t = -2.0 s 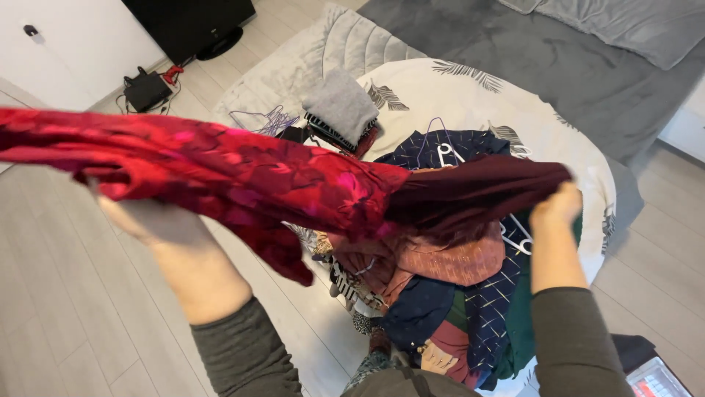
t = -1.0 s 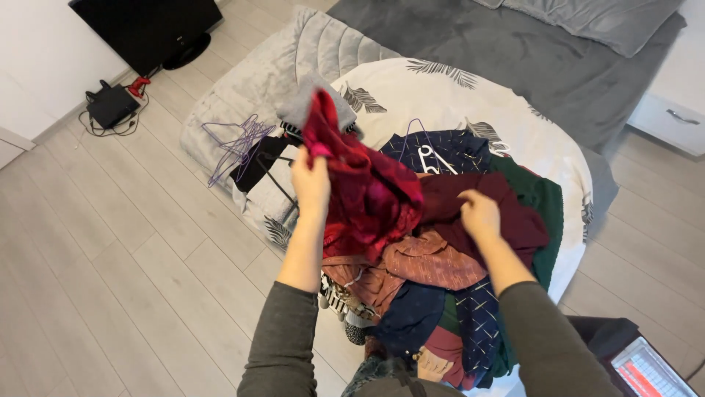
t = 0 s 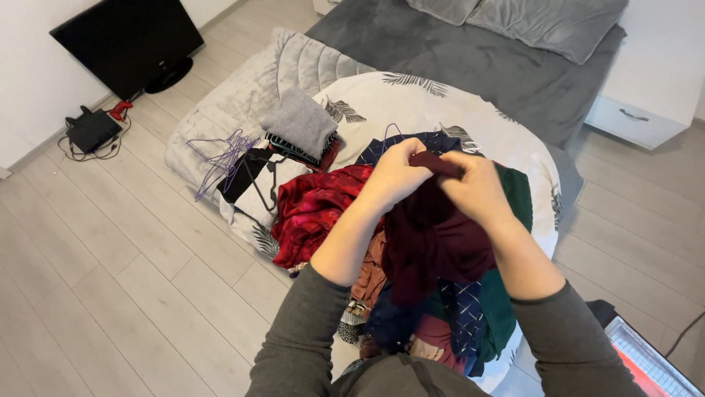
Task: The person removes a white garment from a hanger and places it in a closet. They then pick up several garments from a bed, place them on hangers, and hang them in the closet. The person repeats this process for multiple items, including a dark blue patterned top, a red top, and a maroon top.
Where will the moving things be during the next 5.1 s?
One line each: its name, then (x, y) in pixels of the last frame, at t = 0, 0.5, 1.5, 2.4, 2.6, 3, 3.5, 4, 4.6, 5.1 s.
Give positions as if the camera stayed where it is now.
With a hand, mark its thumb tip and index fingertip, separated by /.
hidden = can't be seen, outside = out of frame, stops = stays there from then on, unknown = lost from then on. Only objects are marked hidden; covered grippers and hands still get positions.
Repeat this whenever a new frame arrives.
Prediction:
maroon top: (435, 232) (436, 204) (424, 222) (408, 243) (404, 242) (403, 234) (424, 229) (411, 237) (420, 242) (410, 263)
purple wire hanger: (388, 141) (388, 141) (388, 141) (388, 141) (388, 141) (390, 149) (443, 100) (436, 191) (428, 228) (443, 217)
left hand: (421, 175)/(426, 168) (346, 180)/(352, 162) (325, 168)/(324, 161) (346, 225)/(347, 220) (348, 224)/(346, 221) (345, 214)/(345, 220) (370, 205)/(364, 190) (326, 184)/(330, 196) (389, 191)/(393, 211) (364, 208)/(333, 189)
right hand: (442, 185)/(430, 163) (514, 147)/(509, 133) (418, 243)/(408, 236) (412, 200)/(406, 205) (408, 200)/(407, 198) (414, 164)/(423, 171) (478, 130)/(476, 127) (481, 181)/(477, 180) (439, 216)/(442, 212) (466, 206)/(457, 212)

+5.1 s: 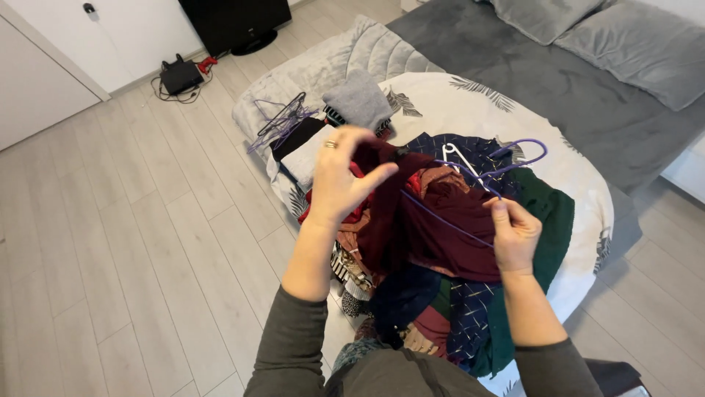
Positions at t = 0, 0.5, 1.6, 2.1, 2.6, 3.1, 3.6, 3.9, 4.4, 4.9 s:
maroon top: (424, 226) (445, 221) (410, 219) (216, 340) outside outside outside outside outside outside
purple wire hanger: (468, 196) (468, 200) (389, 140) (165, 259) outside outside outside outside outside outside
left hand: (395, 164)/(372, 139) (402, 180)/(399, 173) (333, 174)/(328, 190) (82, 330)/(79, 347) outside outside outside outside outside outside
right hand: (496, 201)/(485, 205) (495, 219)/(487, 221) (381, 251)/(387, 231) (316, 304)/(306, 289) (284, 308)/(269, 309) outside outside outside outside outside

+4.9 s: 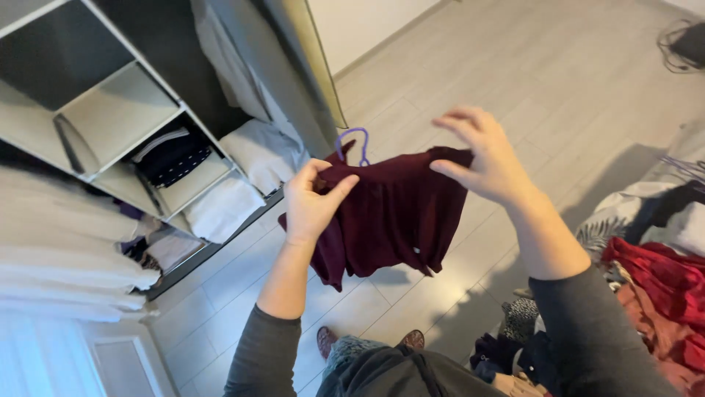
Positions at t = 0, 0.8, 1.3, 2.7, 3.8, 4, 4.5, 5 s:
maroon top: (386, 215) (234, 242) (105, 293) outside outside outside outside outside
purple wire hanger: (361, 158) (262, 177) (146, 228) outside outside outside outside outside
left hand: (354, 180)/(335, 175) (206, 252)/(202, 246) (119, 281)/(122, 289) outside outside outside outside outside
right hand: (434, 165)/(437, 127) (298, 166)/(291, 161) (192, 204)/(183, 202) outside outside outside outside outside

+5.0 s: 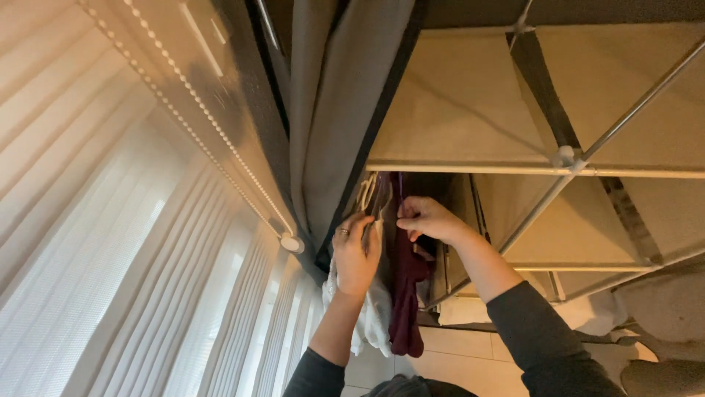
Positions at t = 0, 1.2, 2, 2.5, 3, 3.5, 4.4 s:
maroon top: (408, 287) (437, 237) hidden hidden hidden hidden hidden
left hand: (373, 227)/(373, 218) (481, 280)/(488, 264) outside outside outside unknown
right hand: (394, 222)/(400, 220) (598, 360)/(604, 344) outside outside unknown

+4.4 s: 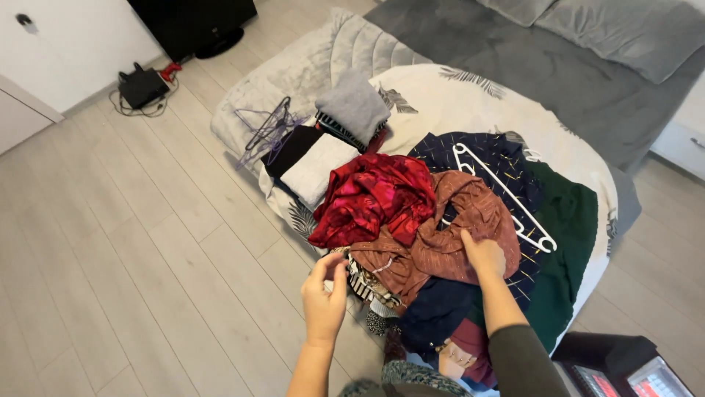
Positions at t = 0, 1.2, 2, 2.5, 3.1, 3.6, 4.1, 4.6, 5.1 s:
rust-colored top: (452, 234) (472, 199) (385, 191) (399, 206) (398, 210) (396, 230) (421, 206) (418, 225) (413, 234)
left hand: (340, 269)/(343, 259) (464, 192)/(469, 181) (327, 106)/(341, 111) (407, 212)/(393, 179) (395, 149)/(394, 154) (406, 198)/(420, 192) (389, 175)/(401, 164) (396, 198)/(402, 192) (405, 202)/(406, 195)
right hand: (463, 231)/(471, 258) (535, 144)/(534, 121) (438, 198)/(437, 196) (459, 167)/(445, 162) (424, 222)/(414, 212) (412, 200)/(407, 170) (433, 171)/(428, 160) (420, 191)/(416, 178) (410, 204)/(406, 189)

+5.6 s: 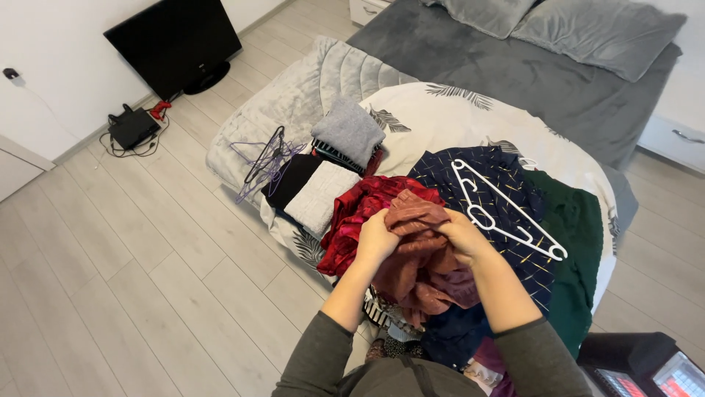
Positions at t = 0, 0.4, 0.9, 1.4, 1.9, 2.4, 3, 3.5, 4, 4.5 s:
rust-colored top: (424, 256) (424, 265) (422, 267) (421, 266) (421, 262) (429, 254) (457, 243) (441, 253) (461, 225) (414, 256)
left hand: (404, 229)/(403, 219) (428, 238)/(423, 224) (423, 237)/(422, 227) (416, 231)/(418, 225) (410, 243)/(417, 233) (429, 226)/(428, 212) (386, 255)/(386, 251) (430, 246)/(426, 230) (457, 258)/(452, 224) (415, 193)/(422, 193)
right hand: (421, 227)/(415, 213) (440, 228)/(430, 217) (439, 239)/(435, 223) (435, 246)/(430, 228) (428, 232)/(422, 224) (444, 202)/(428, 208) (603, 169)/(620, 166) (454, 217)/(442, 209) (486, 178)/(485, 165) (426, 239)/(421, 223)

